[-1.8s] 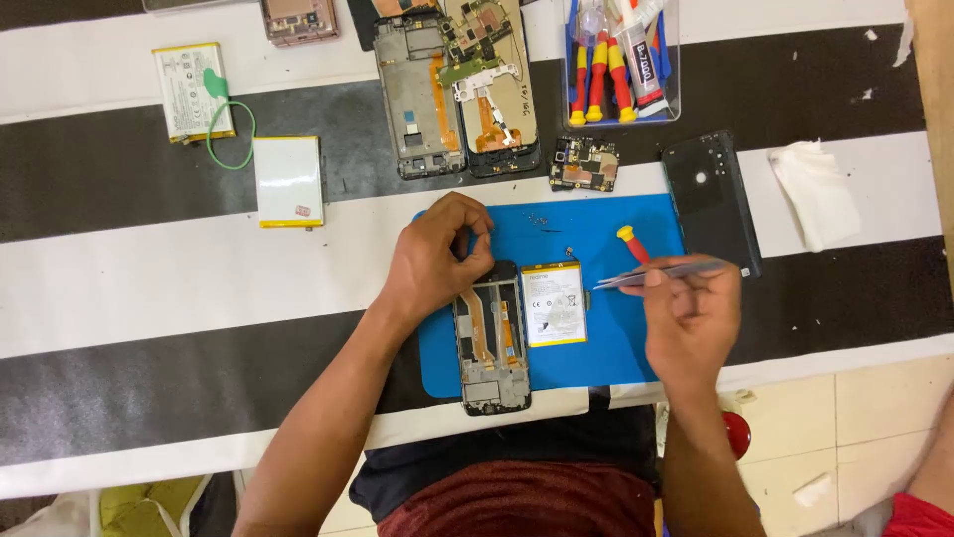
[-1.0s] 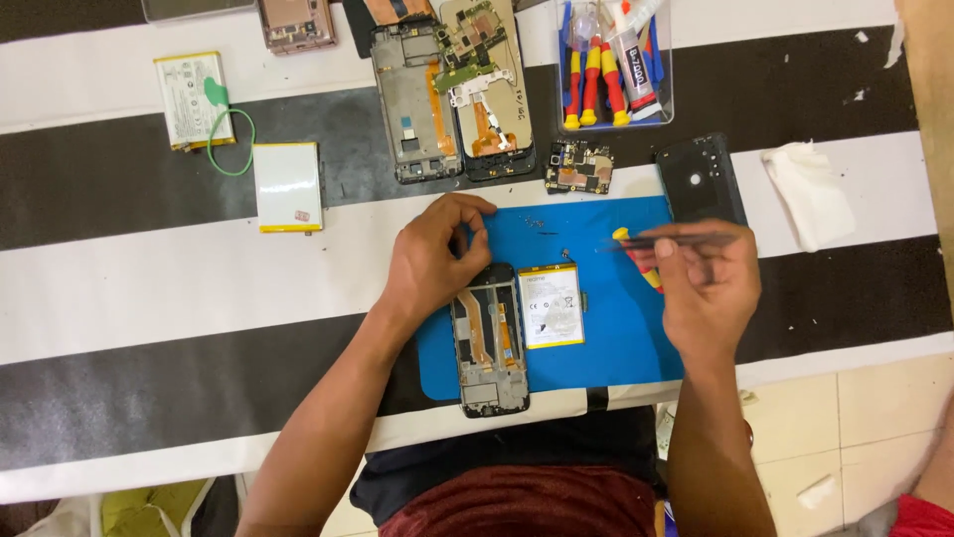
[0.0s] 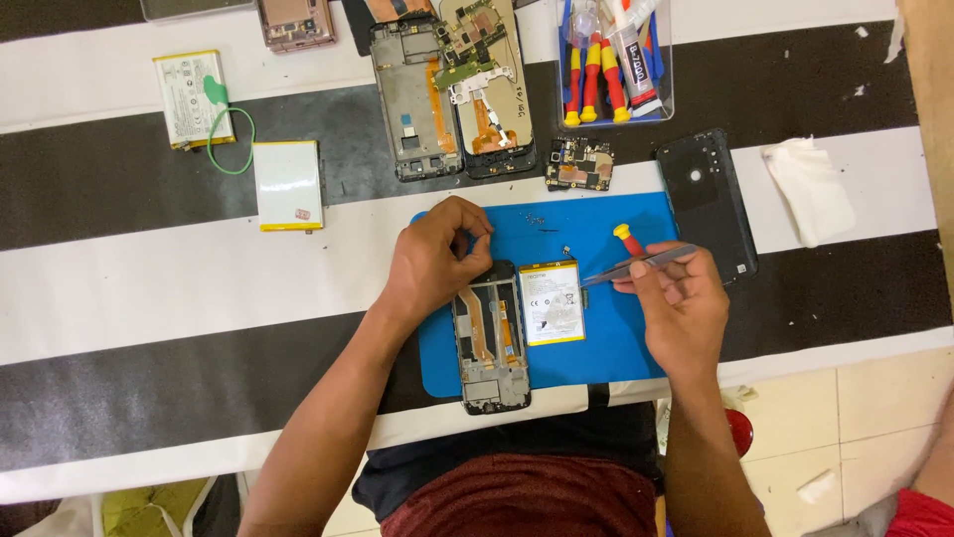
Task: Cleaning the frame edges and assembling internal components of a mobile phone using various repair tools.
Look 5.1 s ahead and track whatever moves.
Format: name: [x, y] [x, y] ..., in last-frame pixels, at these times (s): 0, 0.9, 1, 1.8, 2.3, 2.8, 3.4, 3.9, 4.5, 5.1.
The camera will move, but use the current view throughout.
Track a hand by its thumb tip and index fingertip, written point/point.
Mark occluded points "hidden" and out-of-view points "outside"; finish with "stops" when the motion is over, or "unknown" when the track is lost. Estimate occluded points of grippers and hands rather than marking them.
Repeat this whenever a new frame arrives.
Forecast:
metal tweezers: [641, 265] [644, 270] [644, 264] [551, 278] [547, 285] [561, 302] [570, 293] [579, 302] [667, 220] [655, 188]
thin white antenna cable: hidden hidden hidden hidden [520, 281] [530, 292] [534, 285] [546, 283] [618, 203] [623, 168]
left hand: [483, 233]/[480, 237] [485, 236]/[481, 240] [483, 237]/[475, 226] [505, 253]/[495, 218] [521, 275]/[518, 224] [529, 287]/[529, 233] [524, 281]/[527, 234] [530, 283]/[534, 238] [511, 262]/[514, 224] [500, 251]/[510, 217]
right hand: [640, 268]/[649, 252] [646, 271]/[657, 256] [645, 264]/[656, 250] [544, 282]/[536, 270] [537, 282]/[529, 274] [543, 295]/[539, 277] [552, 291]/[550, 283] [552, 287]/[556, 282] [641, 216]/[637, 220] [638, 182]/[643, 183]

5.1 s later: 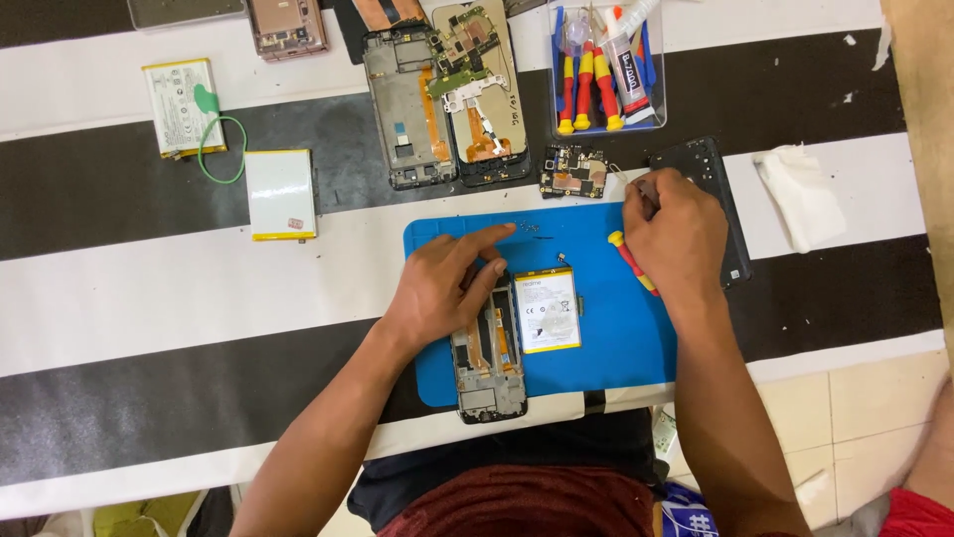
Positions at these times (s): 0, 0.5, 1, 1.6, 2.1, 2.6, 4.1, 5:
metal tweezers: [650, 195] [696, 209] [778, 236] [749, 245] [741, 245] [765, 234] [700, 213] [546, 266]
black phone back cover: [705, 191] [705, 191] [700, 218] [688, 221] [679, 218] [699, 209] [697, 171] [696, 179]
left hand: [497, 260]/[507, 226] [494, 258]/[506, 225] [497, 262]/[504, 227] [495, 260]/[502, 226] [496, 261]/[502, 226] [496, 261]/[504, 228] [494, 255]/[502, 222] [498, 270]/[512, 254]
right hand: [634, 190]/[638, 190] [670, 197]/[667, 190] [749, 229]/[761, 237] [725, 237]/[737, 258] [716, 238]/[727, 250] [742, 224]/[757, 244] [673, 212]/[690, 208] [539, 266]/[533, 250]

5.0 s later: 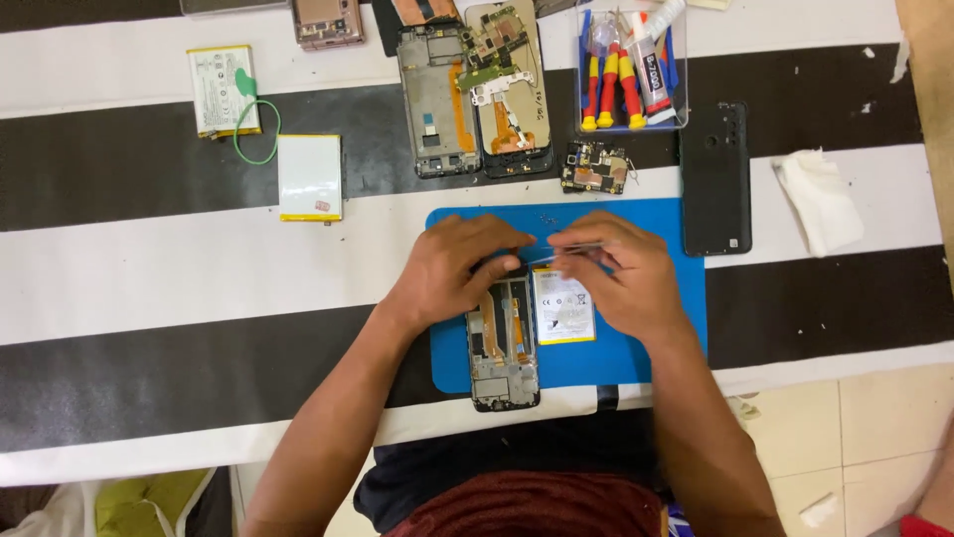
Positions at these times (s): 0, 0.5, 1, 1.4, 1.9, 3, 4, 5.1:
metal tweezers: [566, 254] [591, 256] [579, 292] [573, 295] [631, 281] hidden hidden hidden
red and yellow screwdriver: [652, 266] [652, 266] [652, 266] [652, 266] [652, 266] [563, 203] [539, 237] [534, 237]
left hand: [520, 254]/[534, 239] [503, 247]/[506, 225] [508, 281]/[504, 260] [506, 279]/[505, 255] [510, 277]/[512, 257] [497, 284]/[512, 239] [501, 272]/[500, 254] [498, 273]/[496, 251]
right hand: [559, 253]/[554, 237] [571, 257]/[567, 248] [564, 284]/[554, 275] [559, 288]/[553, 275] [613, 300]/[621, 266] [559, 226]/[583, 152] [528, 254]/[559, 209] [527, 259]/[554, 224]

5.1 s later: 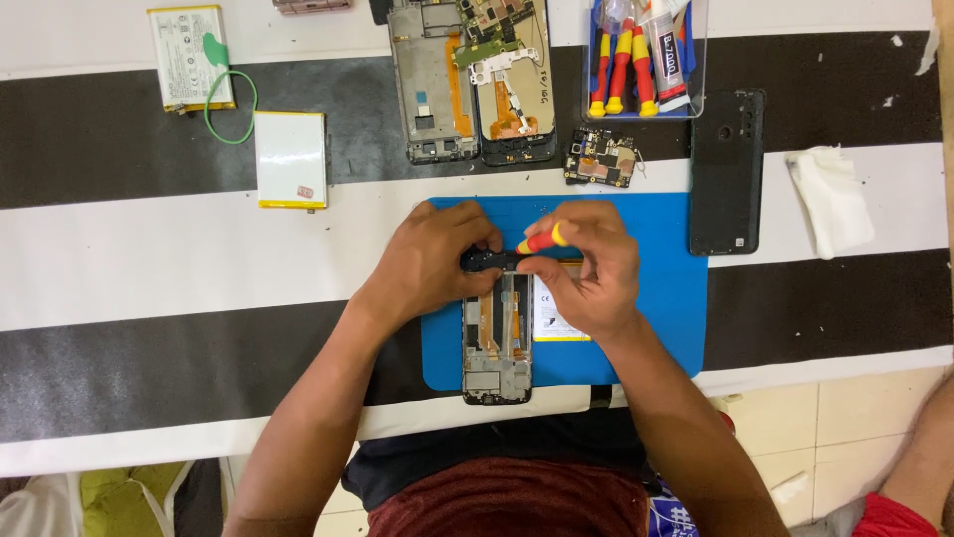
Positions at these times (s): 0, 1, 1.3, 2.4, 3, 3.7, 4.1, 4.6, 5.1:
left hand: [495, 270]/[493, 247] [493, 272]/[492, 249] [495, 268]/[494, 251] [497, 268]/[493, 247] [474, 273]/[475, 247] [475, 270]/[473, 254] stops
right hand: [526, 259]/[558, 227] [524, 260]/[551, 236] [534, 256]/[555, 233] [534, 251]/[557, 231] [546, 248]/[568, 222] [553, 240]/[574, 212] [543, 250]/[570, 225] [545, 246]/[578, 226] [548, 244]/[583, 221]

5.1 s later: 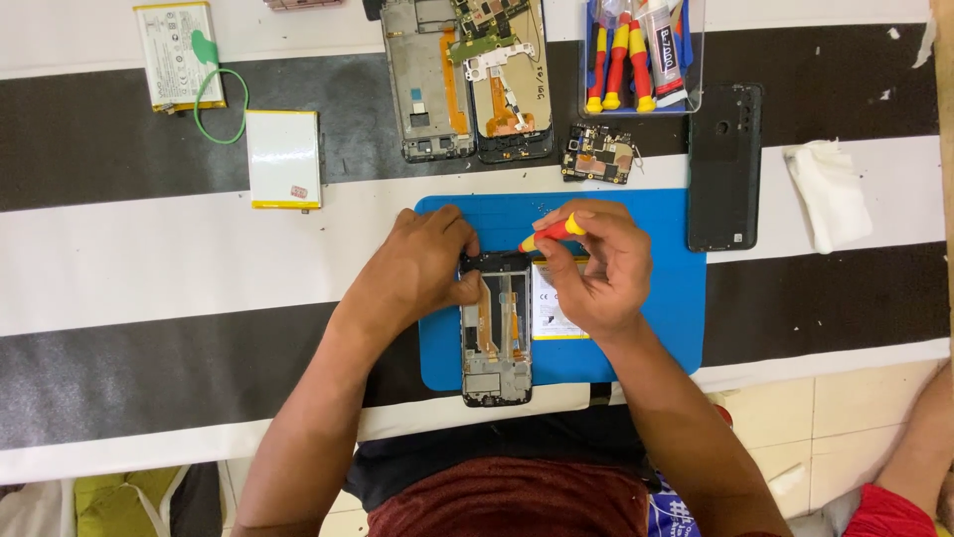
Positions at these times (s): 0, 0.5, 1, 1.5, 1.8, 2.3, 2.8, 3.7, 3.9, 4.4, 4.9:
red and yellow screwdriver: [546, 234] [546, 233] [545, 235] [545, 235] [533, 248] [530, 248] [535, 245] [522, 255] [524, 254] [530, 247] [535, 240]
left hand: [479, 271]/[470, 253] [480, 283]/[472, 257] [481, 278]/[472, 256] [479, 276]/[474, 256] [479, 277]/[473, 256] [480, 277]/[473, 257] [483, 279]/[478, 252] [497, 273]/[493, 252] stops
right hand: [546, 241]/[581, 219] [550, 237]/[586, 212] [545, 242]/[581, 215] [544, 241]/[580, 216] [541, 253]/[555, 234] [535, 256]/[547, 240] [538, 256]/[556, 239] [535, 254]/[533, 253] [519, 264]/[537, 252] [542, 252]/[548, 241] [542, 246]/[552, 232]

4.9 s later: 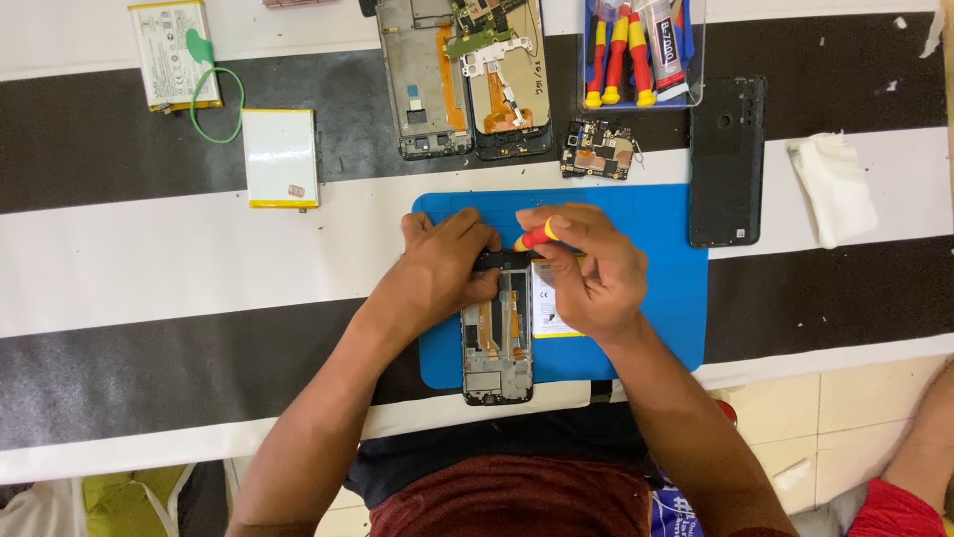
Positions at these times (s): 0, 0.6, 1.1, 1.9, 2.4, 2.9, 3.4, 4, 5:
left hand: [494, 265]/[492, 248] [495, 266]/[492, 248] [495, 270]/[492, 247] [480, 277]/[481, 248] [480, 275]/[481, 250] [469, 278]/[473, 250] [467, 272]/[471, 256] [472, 275]/[470, 256] [476, 274]/[469, 254]
right hand: [540, 242]/[550, 229] [525, 253]/[549, 233] [526, 254]/[541, 242] [544, 242]/[553, 223] [548, 235]/[564, 210] [551, 236]/[568, 210] [550, 235]/[566, 211] [548, 236]/[564, 209] [533, 254]/[549, 240]

